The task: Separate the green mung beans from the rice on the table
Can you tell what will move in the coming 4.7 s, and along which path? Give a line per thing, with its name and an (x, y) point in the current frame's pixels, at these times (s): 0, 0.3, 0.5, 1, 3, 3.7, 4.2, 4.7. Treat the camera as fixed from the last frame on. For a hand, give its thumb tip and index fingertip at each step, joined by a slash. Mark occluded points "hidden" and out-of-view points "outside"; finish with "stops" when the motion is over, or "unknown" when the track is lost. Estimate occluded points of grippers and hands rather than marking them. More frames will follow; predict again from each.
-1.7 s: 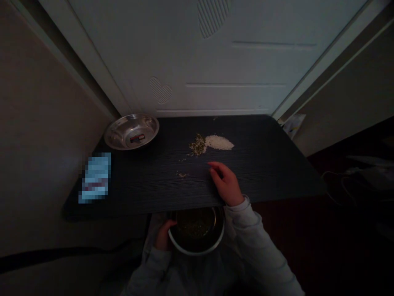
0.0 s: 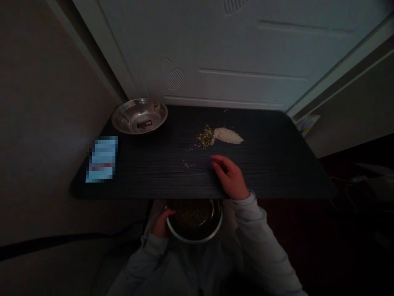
steel bowl of mung beans: hidden hidden hidden (193, 215) (196, 224) (193, 232) stops
clear plastic scraper: (204, 164) (205, 165) (204, 165) (204, 165) (195, 179) stops
right hand: (215, 165)/(210, 159) (215, 166)/(211, 159) (215, 166)/(210, 159) (214, 166)/(210, 160) (204, 182)/(200, 178) stops

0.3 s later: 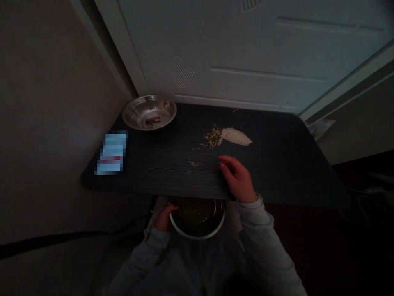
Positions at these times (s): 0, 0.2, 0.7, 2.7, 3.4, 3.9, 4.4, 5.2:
steel bowl of mung beans: hidden hidden (196, 214) (200, 223) (196, 231) (197, 230) (198, 229) (198, 225)
clear plastic scraper: (211, 164) (211, 164) (210, 164) (200, 178) (201, 178) (201, 178) (201, 179) (198, 184)
right hand: (222, 166)/(218, 159) (221, 166)/(217, 159) (221, 166)/(216, 159) (210, 181)/(205, 178) (210, 180)/(206, 177) (210, 180)/(207, 176) (211, 180)/(207, 176) (208, 183)/(204, 179)

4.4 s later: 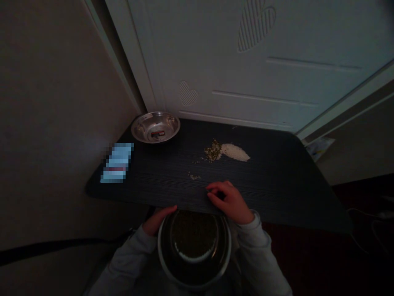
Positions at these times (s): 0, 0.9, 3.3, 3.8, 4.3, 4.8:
clear plastic scraper: (200, 192) (197, 197) (207, 169) (206, 171) (203, 173) (208, 171)
right hand: (209, 194)/(206, 190) (207, 197)/(203, 192) (215, 166)/(214, 164) (214, 168)/(212, 165) (212, 171)/(209, 168) (216, 168)/(213, 167)

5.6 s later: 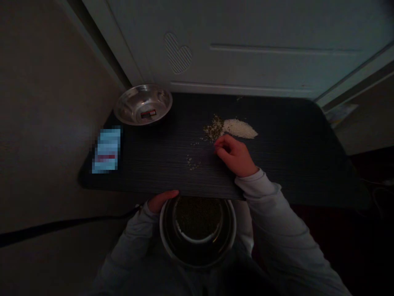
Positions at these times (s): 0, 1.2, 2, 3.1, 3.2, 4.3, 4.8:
clear plastic scraper: (207, 153) (198, 171) (200, 180) (203, 160) (202, 160) (202, 160) (206, 158)
left hand: (180, 192)/(188, 187) (180, 192)/(187, 192) (180, 192)/(187, 196) (180, 191)/(188, 189) (180, 191)/(188, 188) (179, 191)/(187, 186) (180, 191)/(187, 191)
right hand: (218, 150)/(215, 148) (209, 170)/(206, 168) (208, 182)/(208, 183) (211, 156)/(209, 157) (211, 157)/(209, 158) (211, 161)/(210, 162) (215, 158)/(215, 158)

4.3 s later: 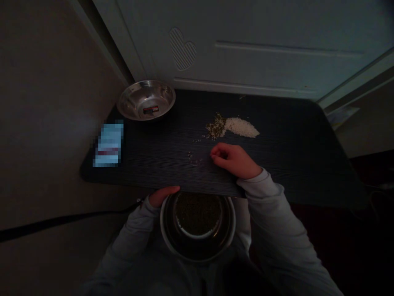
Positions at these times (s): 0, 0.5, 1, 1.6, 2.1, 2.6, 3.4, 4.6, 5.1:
clear plastic scraper: (204, 157) (207, 155) (208, 151) (206, 155) (205, 157) (197, 162) (190, 166) (186, 177) (190, 174)
right hand: (212, 159)/(211, 159) (217, 155)/(217, 156) (219, 150)/(218, 151) (216, 153)/(214, 154) (214, 155)/(213, 156) (207, 161)/(204, 161) (196, 162)/(190, 161) (191, 167)/(184, 168) (196, 166)/(190, 167)

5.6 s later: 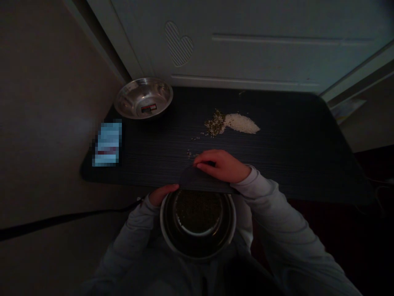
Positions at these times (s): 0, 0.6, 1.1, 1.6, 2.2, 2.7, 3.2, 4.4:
clear plastic scraper: (191, 174) (197, 181) (204, 139) (198, 151) (193, 160) (195, 159) (195, 160) (206, 164)
right hand: (197, 167)/(192, 168) (202, 173)/(202, 177) (210, 138)/(207, 138) (206, 145)/(203, 146) (200, 154)/(198, 157) (202, 154)/(200, 156) (203, 154)/(199, 156) (214, 159)/(213, 160)

